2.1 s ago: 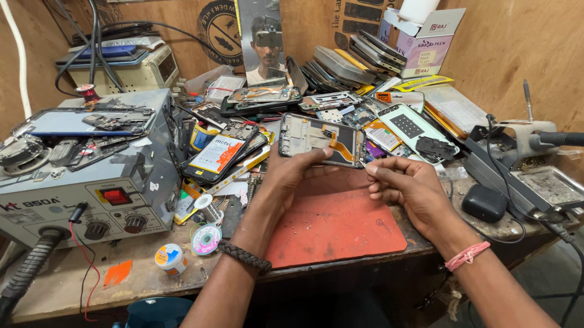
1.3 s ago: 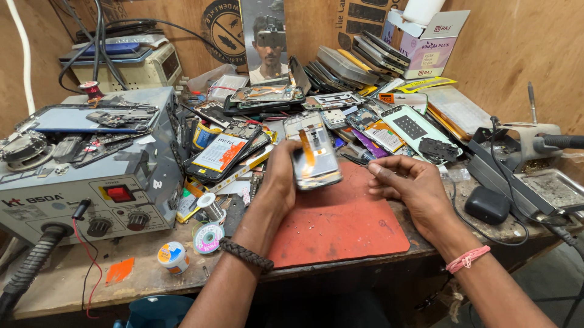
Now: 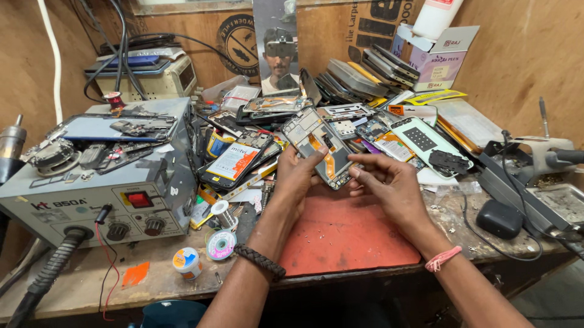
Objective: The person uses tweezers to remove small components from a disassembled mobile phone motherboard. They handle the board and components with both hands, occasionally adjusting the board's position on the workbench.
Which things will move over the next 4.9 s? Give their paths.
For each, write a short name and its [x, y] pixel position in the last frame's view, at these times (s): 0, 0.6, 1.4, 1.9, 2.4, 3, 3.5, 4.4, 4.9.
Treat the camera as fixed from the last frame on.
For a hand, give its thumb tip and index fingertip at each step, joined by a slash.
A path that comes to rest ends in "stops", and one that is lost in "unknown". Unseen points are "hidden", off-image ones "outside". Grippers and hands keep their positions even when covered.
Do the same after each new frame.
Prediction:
disassembled phone frame with orange flex cable: [319, 149] [320, 146] [314, 147] [315, 149] [312, 151] [313, 153] [314, 151] [312, 154] [339, 157]
left hand: [323, 148]/[317, 139] [324, 146]/[316, 137] [322, 148]/[315, 135] [320, 150]/[315, 138] [316, 151]/[310, 142] [314, 149]/[312, 146] [319, 149]/[317, 144] [313, 152]/[312, 149] [339, 161]/[335, 137]
right hand: [355, 171]/[349, 160] [356, 172]/[352, 166] [348, 183]/[342, 173] [348, 182]/[343, 176] [345, 195]/[336, 189] [344, 189]/[337, 181] [349, 181]/[343, 171] [360, 172]/[359, 164] [359, 166]/[352, 173]

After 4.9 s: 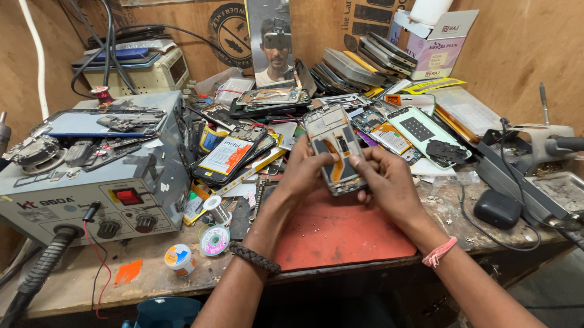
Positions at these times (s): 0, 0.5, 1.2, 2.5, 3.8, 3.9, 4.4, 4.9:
disassembled phone frame with orange flex cable: [335, 149] [356, 140] [355, 140] [351, 141] [352, 147] stops
left hand: [335, 154]/[331, 129] [348, 170]/[340, 130] [344, 162]/[335, 133] [336, 160]/[331, 135] [344, 167]/[343, 161] [346, 170]/[345, 165] [349, 179]/[347, 174] [349, 184]/[352, 174]
right hand: [355, 158]/[348, 165] [371, 151]/[364, 158] [371, 149]/[363, 157] [377, 149]/[358, 156] [374, 149]/[356, 160] stops

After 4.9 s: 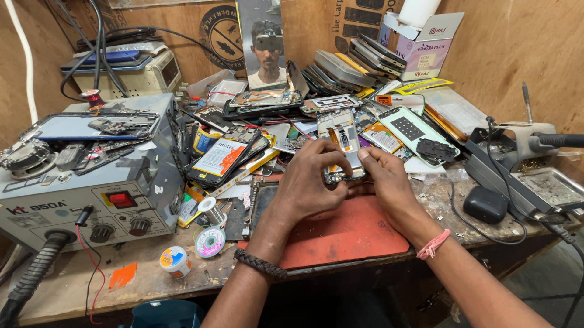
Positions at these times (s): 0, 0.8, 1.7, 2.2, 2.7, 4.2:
disassembled phone frame with orange flex cable: [340, 146] [341, 140] [292, 136] [291, 136] [290, 137] [301, 136]
left hand: [341, 183]/[344, 173] [326, 162]/[324, 152] [277, 131]/[282, 134] [276, 130]/[281, 133] [274, 132]/[281, 136] [286, 128]/[293, 125]
right hand: [363, 150]/[350, 161] [363, 150]/[349, 158] [335, 182]/[340, 180] [336, 181]/[344, 178] [335, 182]/[344, 179] [341, 170]/[350, 165]

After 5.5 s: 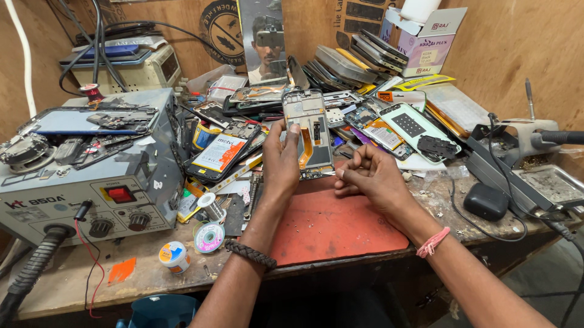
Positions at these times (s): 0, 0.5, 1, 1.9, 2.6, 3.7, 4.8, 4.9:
left hand: [294, 126]/[300, 123] [293, 127]/[301, 126] [294, 127]/[301, 125] [294, 128]/[301, 125] [290, 128]/[297, 126] [291, 128]/[293, 122] [304, 125]/[306, 114] [306, 124]/[307, 114]
right hand: [341, 170]/[354, 166] [342, 172]/[359, 167] [343, 170]/[360, 167] [341, 174]/[363, 169] [343, 171]/[367, 168] [344, 169]/[355, 163] [343, 176]/[360, 166] [342, 176]/[360, 166]

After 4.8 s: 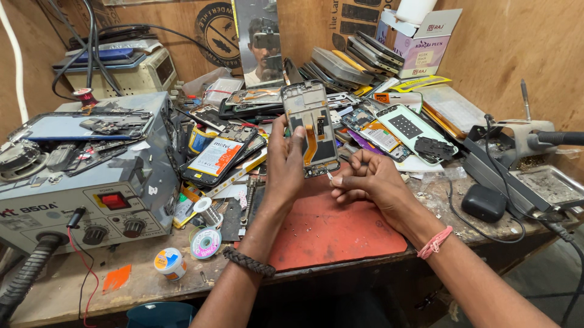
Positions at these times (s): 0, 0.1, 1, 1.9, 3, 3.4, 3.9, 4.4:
disassembled phone frame with orange flex cable: [310, 128] [312, 129] [304, 141] [300, 128] [305, 126] [302, 123] [303, 121] [299, 124]
small thin metal tool: [329, 176] [330, 176] [333, 174] [349, 149] [343, 159] [340, 156] [336, 159] [332, 160]
left hand: [300, 127]/[303, 117] [302, 127]/[304, 116] [292, 134]/[296, 131] [311, 148]/[292, 122] [314, 138]/[306, 129] [311, 137]/[302, 127] [312, 137]/[304, 129] [310, 137]/[306, 131]
right hand: [340, 179]/[357, 169] [340, 179]/[357, 169] [342, 176]/[348, 165] [357, 156]/[351, 149] [346, 163]/[346, 156] [347, 160]/[345, 153] [344, 164]/[341, 156] [342, 170]/[336, 161]

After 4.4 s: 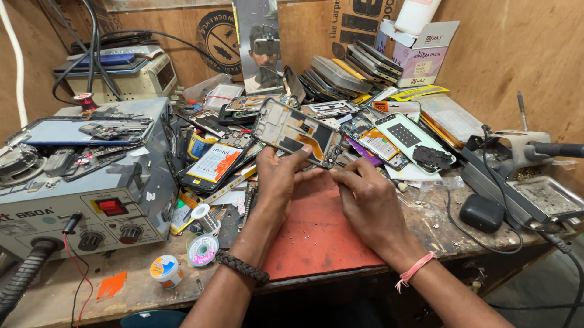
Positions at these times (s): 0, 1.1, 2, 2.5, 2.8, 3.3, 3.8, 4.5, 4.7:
disassembled phone frame with orange flex cable: [297, 134] [297, 135] [299, 138] [299, 143] [299, 142] [269, 139] [275, 137] [279, 138] [279, 141]
small thin metal tool: [330, 170] [332, 168] hidden hidden hidden hidden hidden [331, 157] [326, 158]
left hand: [308, 147]/[305, 141] [308, 145]/[306, 143] [312, 151]/[310, 140] [309, 151]/[315, 149] [309, 149]/[312, 147] [280, 141]/[279, 137] [287, 145]/[283, 136] [307, 145]/[296, 135] [309, 147]/[295, 137]
right hand: [340, 181]/[334, 171] [335, 182]/[335, 171] [341, 180]/[340, 173] [342, 181]/[341, 171] [337, 180]/[337, 173] [358, 167]/[360, 168] [339, 160]/[334, 152] [344, 150]/[339, 151] [335, 159]/[333, 161]

